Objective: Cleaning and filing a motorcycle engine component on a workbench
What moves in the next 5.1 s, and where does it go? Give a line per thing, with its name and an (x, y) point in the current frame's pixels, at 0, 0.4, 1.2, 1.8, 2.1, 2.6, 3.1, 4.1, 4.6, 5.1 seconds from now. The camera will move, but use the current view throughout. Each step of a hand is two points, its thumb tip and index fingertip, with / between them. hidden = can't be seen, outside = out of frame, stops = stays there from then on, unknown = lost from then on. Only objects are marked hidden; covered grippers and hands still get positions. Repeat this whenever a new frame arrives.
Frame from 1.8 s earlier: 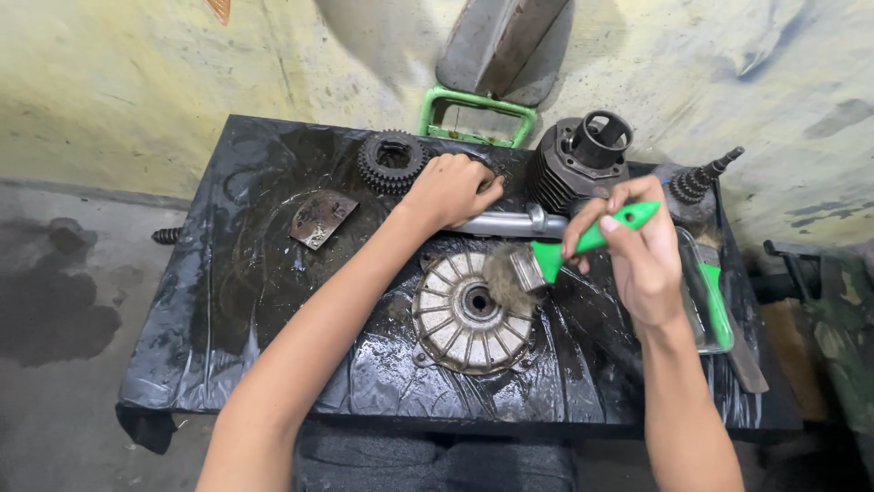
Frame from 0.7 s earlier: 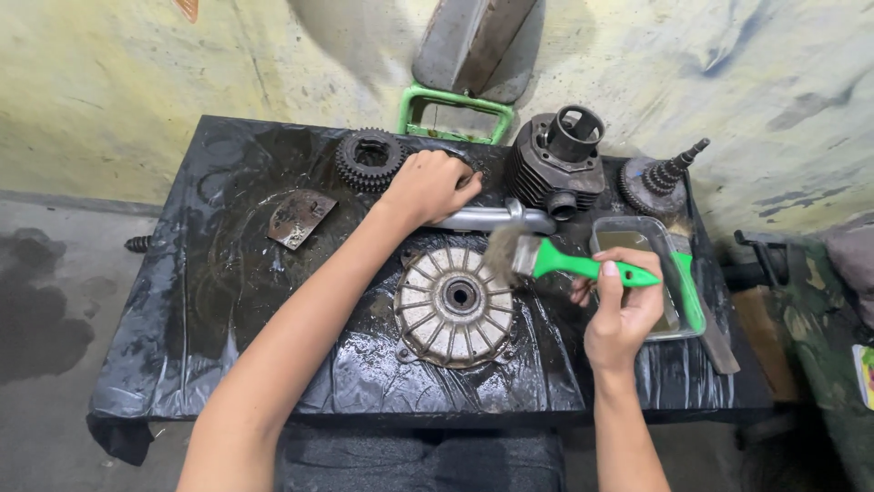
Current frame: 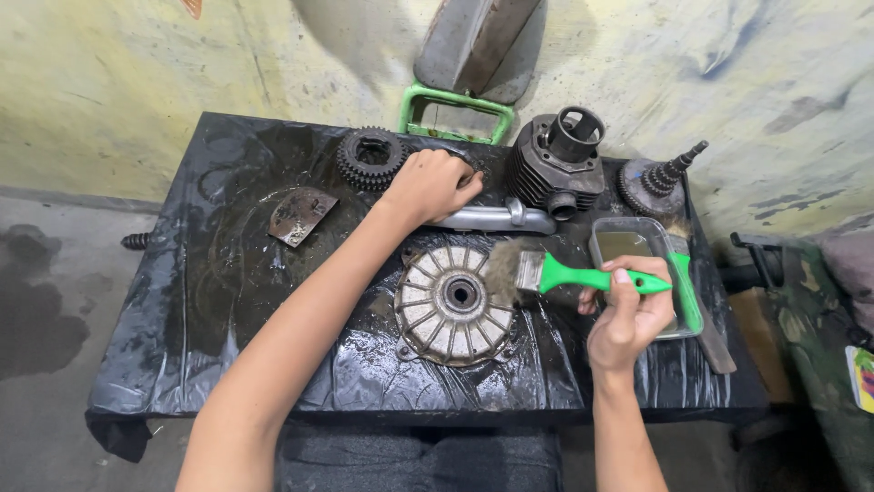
green-handled paintbrush with splayed bristles: (572, 276) (587, 277) (582, 323) (599, 334) (585, 346) (574, 337) (578, 356) (557, 360) (536, 346) (532, 333)
right hand: (624, 268)/(612, 269) (634, 280)/(624, 280) (630, 327)/(621, 327) (648, 338)/(638, 337) (632, 349)/(622, 347) (619, 353)/(606, 342) (630, 370)/(620, 355) (612, 376)/(593, 358) (586, 374)/(566, 358) (583, 356)/(564, 344)

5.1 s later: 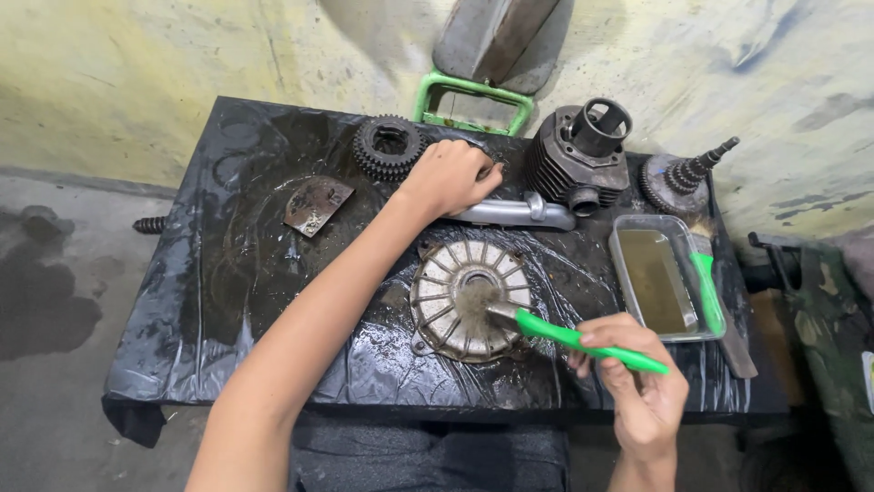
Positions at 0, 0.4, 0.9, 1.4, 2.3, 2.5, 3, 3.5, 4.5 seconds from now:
green-handled paintbrush with splayed bristles: (556, 333) (548, 359) (535, 363) (508, 363) (513, 333) (504, 343) (479, 317) (486, 316) (502, 276)
right hand: (609, 359)/(589, 346) (608, 377)/(579, 367) (594, 382)/(567, 371) (563, 387)/(541, 374) (555, 369)/(541, 348) (553, 376)/(539, 358) (514, 348)/(509, 331) (523, 348)/(517, 326) (538, 301)/(531, 286)

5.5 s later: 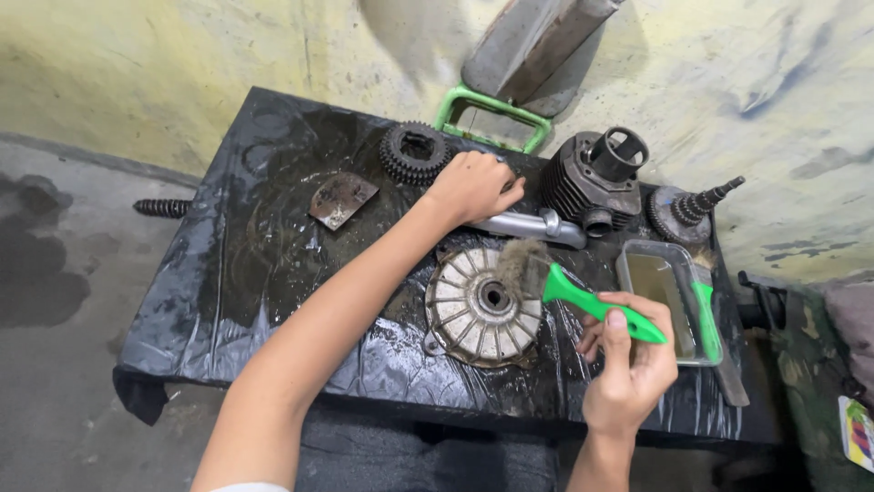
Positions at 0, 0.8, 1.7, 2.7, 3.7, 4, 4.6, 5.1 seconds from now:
green-handled paintbrush with splayed bristles: (576, 297) (584, 314) (601, 325) (598, 346) (598, 354) (597, 355) (609, 363) (613, 378)
right hand: (618, 311)/(607, 302) (621, 336)/(615, 328) (647, 346)/(637, 343) (644, 372)/(636, 364) (644, 379)/(634, 373) (645, 382)/(635, 374) (660, 390)/(651, 376) (662, 407)/(647, 390)

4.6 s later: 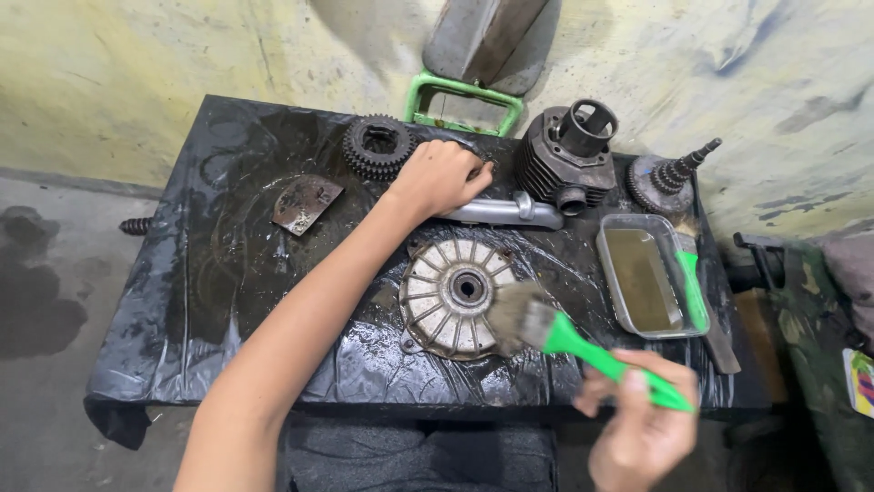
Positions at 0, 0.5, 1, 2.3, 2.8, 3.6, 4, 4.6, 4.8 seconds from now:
green-handled paintbrush with splayed bristles: (583, 348) (586, 364) (572, 348) (538, 348) (526, 368) (492, 354) (507, 338) (482, 336) (467, 344)
right hand: (634, 372)/(627, 358) (636, 390)/(622, 373) (623, 380)/(611, 356) (584, 379)/(571, 355) (583, 389)/(560, 374) (543, 384)/(521, 364) (556, 370)/(538, 353) (534, 369)/(516, 351) (516, 370)/(495, 354)

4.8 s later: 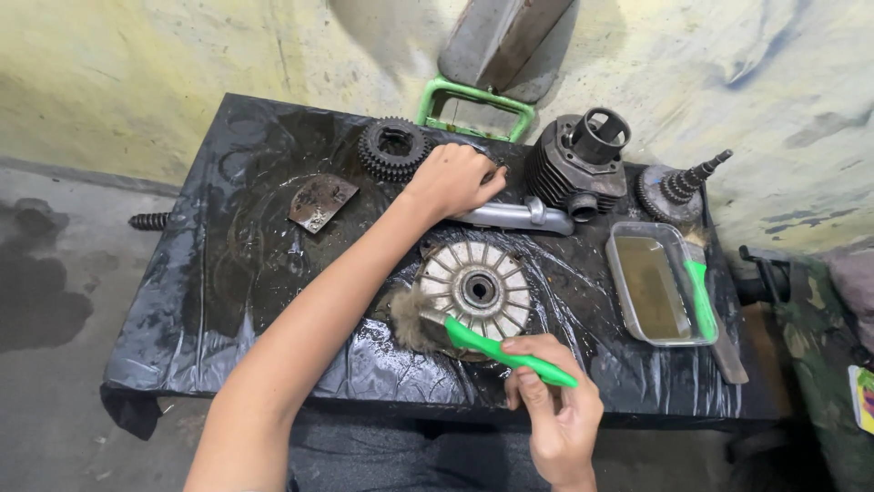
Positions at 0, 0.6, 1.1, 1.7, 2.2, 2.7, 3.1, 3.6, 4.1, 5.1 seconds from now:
green-handled paintbrush with splayed bristles: (481, 343) (485, 323) (508, 309) (501, 296) (510, 279) (525, 263) (555, 278) (569, 295) (601, 296) (594, 320)
right hand: (529, 370)/(508, 354) (531, 355)/(513, 339) (548, 339)/(537, 326) (536, 325)/(522, 309) (542, 304)/(532, 287) (556, 285)/(547, 269) (592, 294)/(582, 284) (609, 314)/(599, 303) (643, 312)/(632, 305) (647, 339)/(633, 328)

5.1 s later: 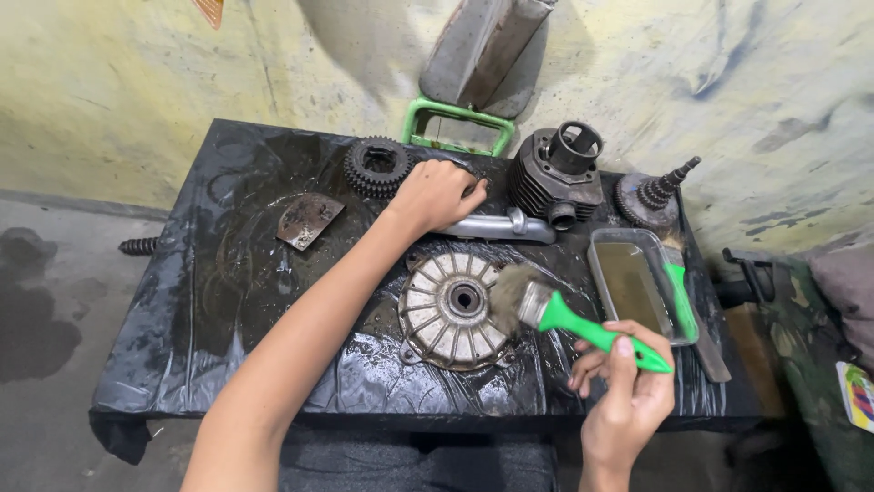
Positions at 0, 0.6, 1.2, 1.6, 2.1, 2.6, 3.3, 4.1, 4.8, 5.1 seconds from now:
green-handled paintbrush with splayed bristles: (575, 324) (579, 326) (583, 346) (579, 344) (603, 350) (579, 347) (571, 353) (574, 360) (567, 370) (552, 367)
right hand: (625, 340)/(612, 330) (629, 339)/(617, 335) (636, 358)/(622, 353) (630, 355)/(615, 353) (656, 356)/(646, 358) (629, 357)/(615, 354) (617, 367)/(607, 356) (622, 370)/(610, 362) (612, 390)/(596, 380) (602, 403)/(581, 388)

